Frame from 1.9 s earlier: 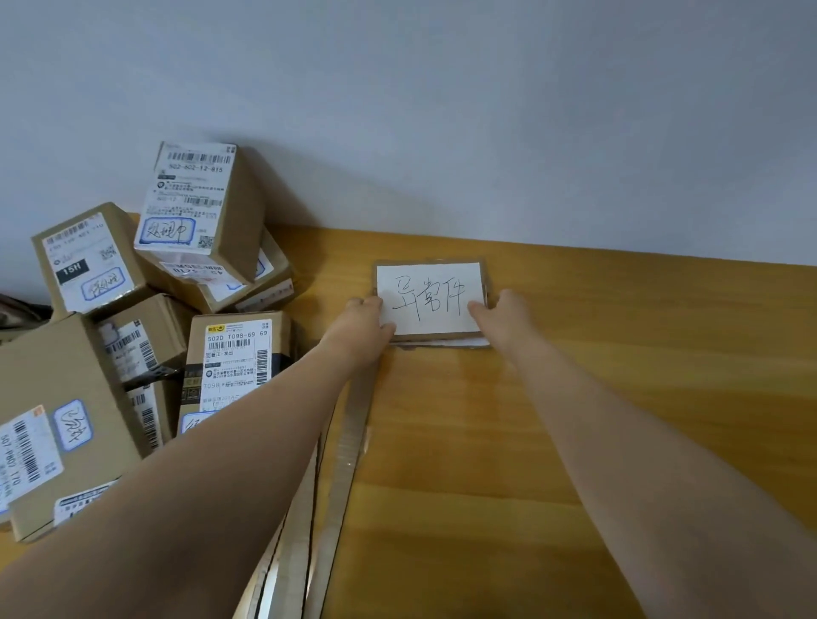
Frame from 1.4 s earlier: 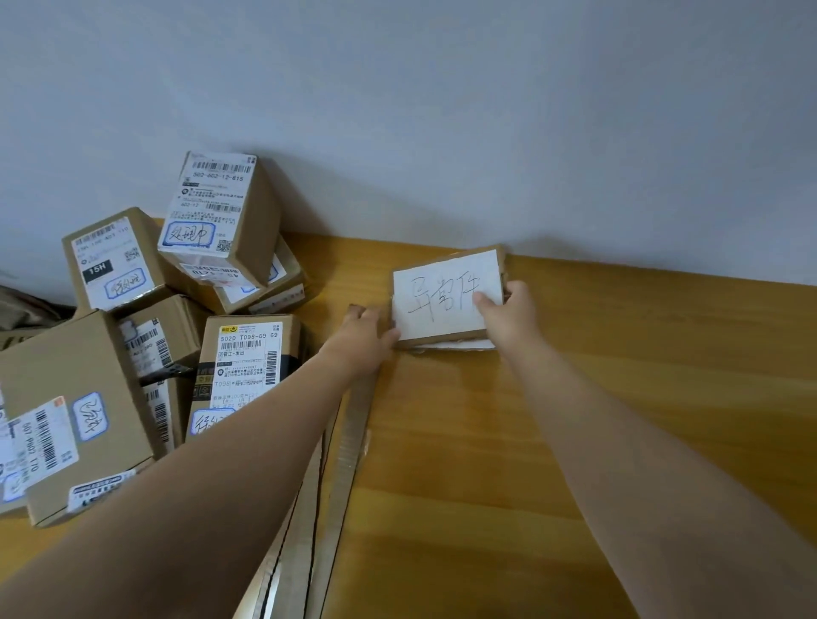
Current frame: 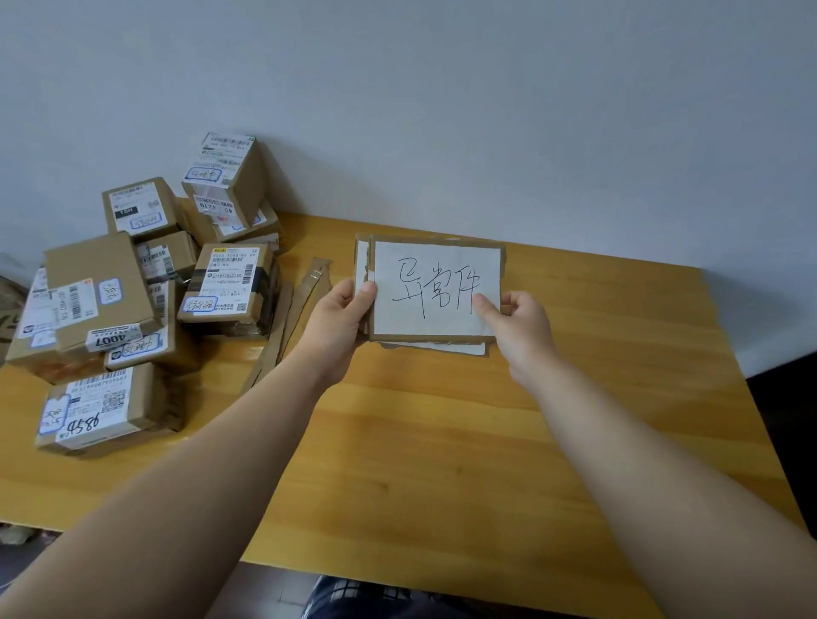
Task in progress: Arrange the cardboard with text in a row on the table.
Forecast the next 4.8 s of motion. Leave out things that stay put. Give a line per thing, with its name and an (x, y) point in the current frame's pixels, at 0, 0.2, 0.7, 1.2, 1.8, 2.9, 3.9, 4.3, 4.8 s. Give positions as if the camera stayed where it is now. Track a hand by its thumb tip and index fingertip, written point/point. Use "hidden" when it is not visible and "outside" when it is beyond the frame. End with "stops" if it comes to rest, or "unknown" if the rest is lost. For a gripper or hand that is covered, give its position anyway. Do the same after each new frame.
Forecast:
cardboard sign reading 异常件: (437, 290) (423, 292) (399, 261) (387, 233) (384, 245) stops
cardboard sign reading 待处理: hidden hidden (333, 292) (358, 296) (362, 299) (387, 275) (493, 264) (506, 255) (482, 264)
cardboard sign reading 处理中: hidden hidden hidden hidden hidden hidden (432, 287) (422, 308) (437, 306)
left hand: (371, 285)/(383, 285) (359, 295)/(357, 284) (292, 282)/(283, 269) (322, 280)/(316, 267) (327, 279)/(323, 268) (346, 281)/(345, 272) (411, 276)/(405, 274) (393, 288)/(387, 293) (409, 284)/(398, 282)
right hand: (479, 291)/(492, 293) (466, 290)/(479, 291) (434, 268)/(447, 264) (423, 242)/(428, 237) (408, 256)/(415, 262) (425, 279)/(442, 281) (533, 284)/(535, 286) (534, 269)/(535, 274) (507, 273)/(515, 280)

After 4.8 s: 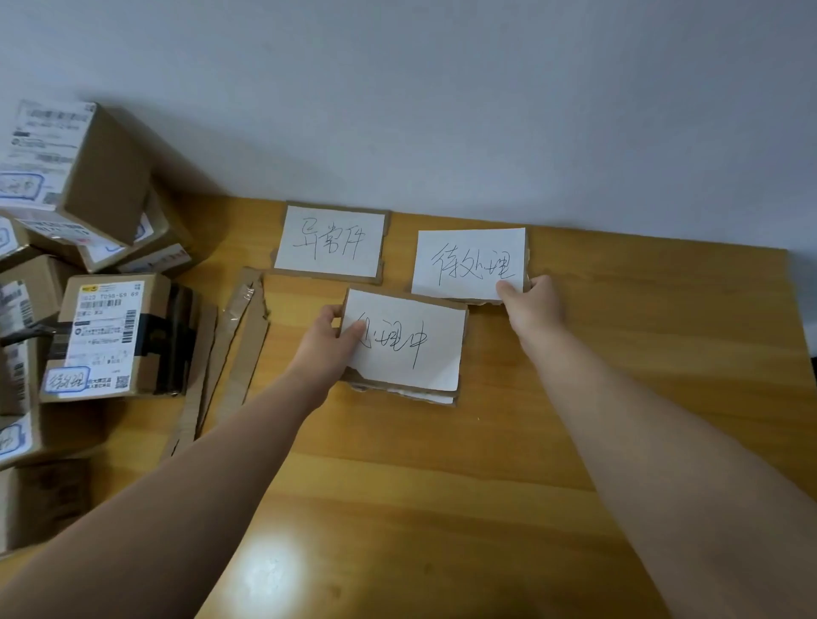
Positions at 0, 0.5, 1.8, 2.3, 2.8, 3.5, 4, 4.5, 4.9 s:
cardboard sign reading 处理中: (403, 342) (414, 324) (504, 329) (640, 361) (701, 294) (624, 272) (612, 271) stops
cardboard sign reading 已完成: hidden hidden hidden hidden (575, 368) (580, 358) (578, 345) (579, 333) (634, 329)
left hand: (360, 317)/(350, 308) (373, 298)/(365, 290) (454, 317)/(440, 316) (553, 371)/(556, 373) (526, 348)/(520, 344) (533, 330)/(538, 331) (530, 325)/(534, 326) (534, 317)/(534, 319) (575, 337)/(577, 333)
right hand: (504, 282)/(515, 289) (505, 268)/(523, 283) (560, 337)/(575, 345) (703, 369)/(700, 381) (754, 312)/(754, 312) (659, 292)/(671, 289) (651, 287)/(653, 264) (660, 278)/(658, 266) (719, 334)/(725, 311)

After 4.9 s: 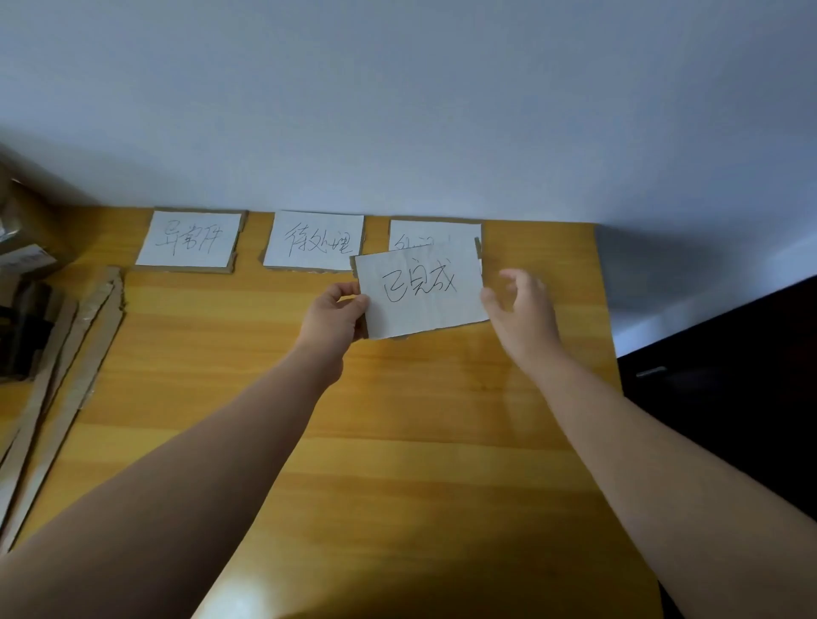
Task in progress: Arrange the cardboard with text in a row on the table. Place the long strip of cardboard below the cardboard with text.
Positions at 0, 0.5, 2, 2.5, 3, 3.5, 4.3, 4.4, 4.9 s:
cardboard sign reading 已完成: (420, 288) (508, 284) (549, 254) stops
left hand: (363, 297)/(365, 293) (445, 283)/(447, 281) (467, 257)/(472, 252) (443, 243)/(449, 236) (203, 322)/(210, 303) outside/(1, 372) (50, 441)/(24, 410) (41, 442)/(28, 420) (27, 444)/(29, 422)
right hand: (485, 286)/(501, 269) (532, 310)/(558, 301) (564, 260)/(602, 277) (571, 253)/(617, 255) (407, 297)/(419, 290) (150, 365)/(173, 367) (98, 426)/(123, 415) (102, 426)/(126, 417) (91, 437)/(114, 432)

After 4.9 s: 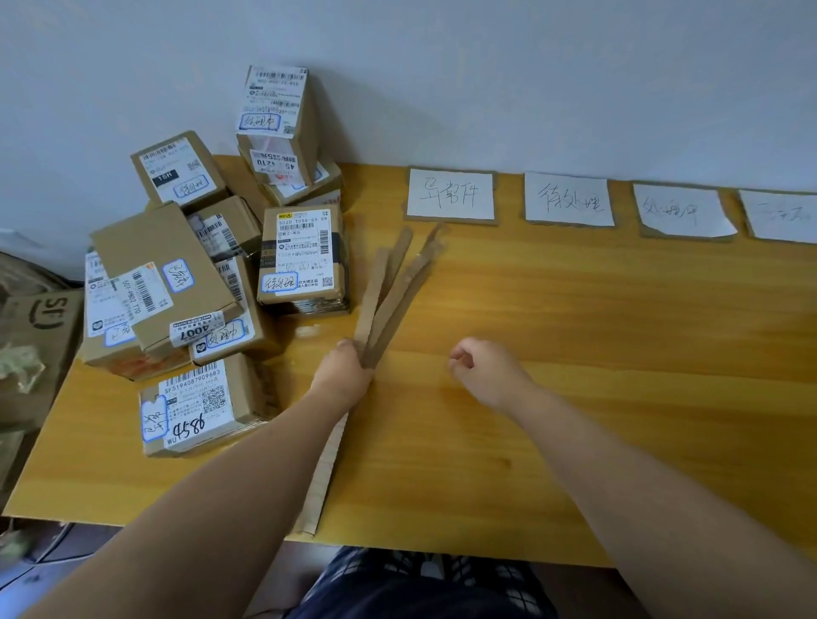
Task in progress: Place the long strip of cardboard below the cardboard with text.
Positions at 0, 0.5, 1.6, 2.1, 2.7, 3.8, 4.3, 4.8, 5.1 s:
narrow cardboard strip: hidden hidden (522, 228) (491, 247) (406, 279) (376, 319) (382, 321) stops
wide cardboard strip with torn tip: hidden (384, 326) (381, 326) (333, 324) (283, 298) (301, 296) (278, 288) (384, 286) (486, 250)
straight cardboard strip: hidden hidden (381, 315) (335, 298) (288, 281) (298, 276) (277, 257) (369, 268) (405, 281)
cardboard strip with bent tip: hidden hidden (373, 315) (328, 300) (284, 257) (298, 253) (277, 230) (380, 231) (415, 246)
left hand: (368, 365)/(354, 348) (417, 270)/(415, 269) (427, 267)/(429, 280) (363, 281)/(361, 290) (308, 241)/(311, 240) (314, 247)/(324, 251) (302, 220)/(306, 227) (406, 225)/(413, 229) (435, 229)/(445, 238)
right hand: (450, 356)/(450, 356) (421, 247)/(423, 215) (500, 222)/(509, 200) (483, 234)/(539, 173) (410, 267)/(405, 273) (384, 293)/(392, 286) (373, 246)/(373, 251) (410, 220)/(405, 228) (497, 231)/(489, 240)

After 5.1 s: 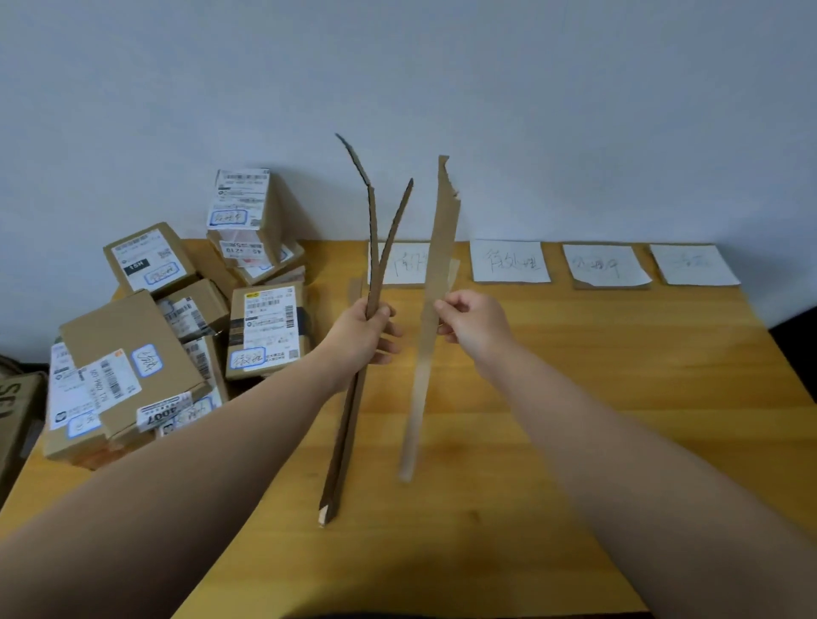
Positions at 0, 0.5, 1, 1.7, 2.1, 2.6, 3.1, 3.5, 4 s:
wide cardboard strip with torn tip: (430, 319) (484, 358) (477, 384) (475, 387) (482, 399) stops
straight cardboard strip: (363, 351) (387, 385) (396, 379) (384, 375) (409, 328) (523, 316) (603, 348) (606, 376) (588, 387)
cardboard strip with bent tip: (369, 319) (384, 367) (392, 367) (382, 369) (397, 343) (504, 348) (569, 356) (545, 381) (529, 383)
left hand: (386, 304)/(396, 310) (400, 320)/(404, 324) (402, 330)/(412, 329) (391, 326)/(398, 329) (416, 311)/(413, 314) (527, 294)/(519, 302) (583, 319)/(588, 332) (556, 334)/(561, 343) (536, 334)/(536, 333)
right hand: (440, 301)/(435, 308) (491, 330)/(483, 336) (479, 364)/(478, 370) (486, 359)/(485, 369) (473, 346)/(469, 347) (539, 310)/(532, 316) (606, 344)/(609, 343) (613, 356)/(611, 356) (593, 356)/(587, 354)

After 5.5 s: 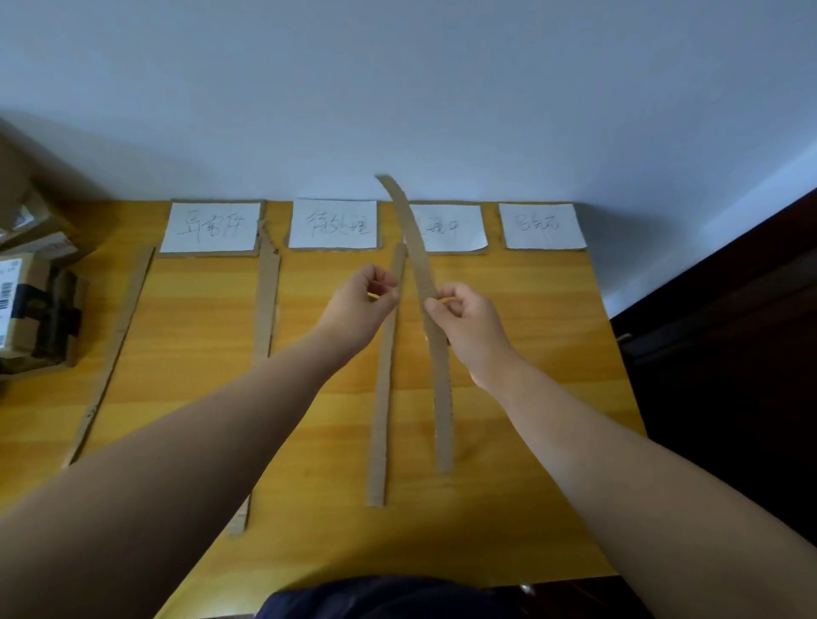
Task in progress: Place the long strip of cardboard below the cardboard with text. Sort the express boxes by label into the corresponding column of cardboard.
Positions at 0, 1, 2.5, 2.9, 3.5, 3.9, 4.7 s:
straight cardboard strip: (384, 370) (386, 363) (381, 354) stops
cardboard strip with bent tip: (434, 322) (499, 330) (514, 361) (517, 361) (519, 331) stops
left hand: (396, 288)/(397, 284) (393, 358)/(389, 317) (438, 354)/(429, 318) (419, 354)/(412, 316) (253, 358)/(253, 304) (56, 401)/(54, 340) outside
right hand: (427, 299)/(423, 300) (502, 307)/(497, 300) (524, 338)/(526, 338) (529, 334)/(535, 333) (409, 344)/(413, 342) (247, 376)/(257, 375) (65, 345)/(75, 351)

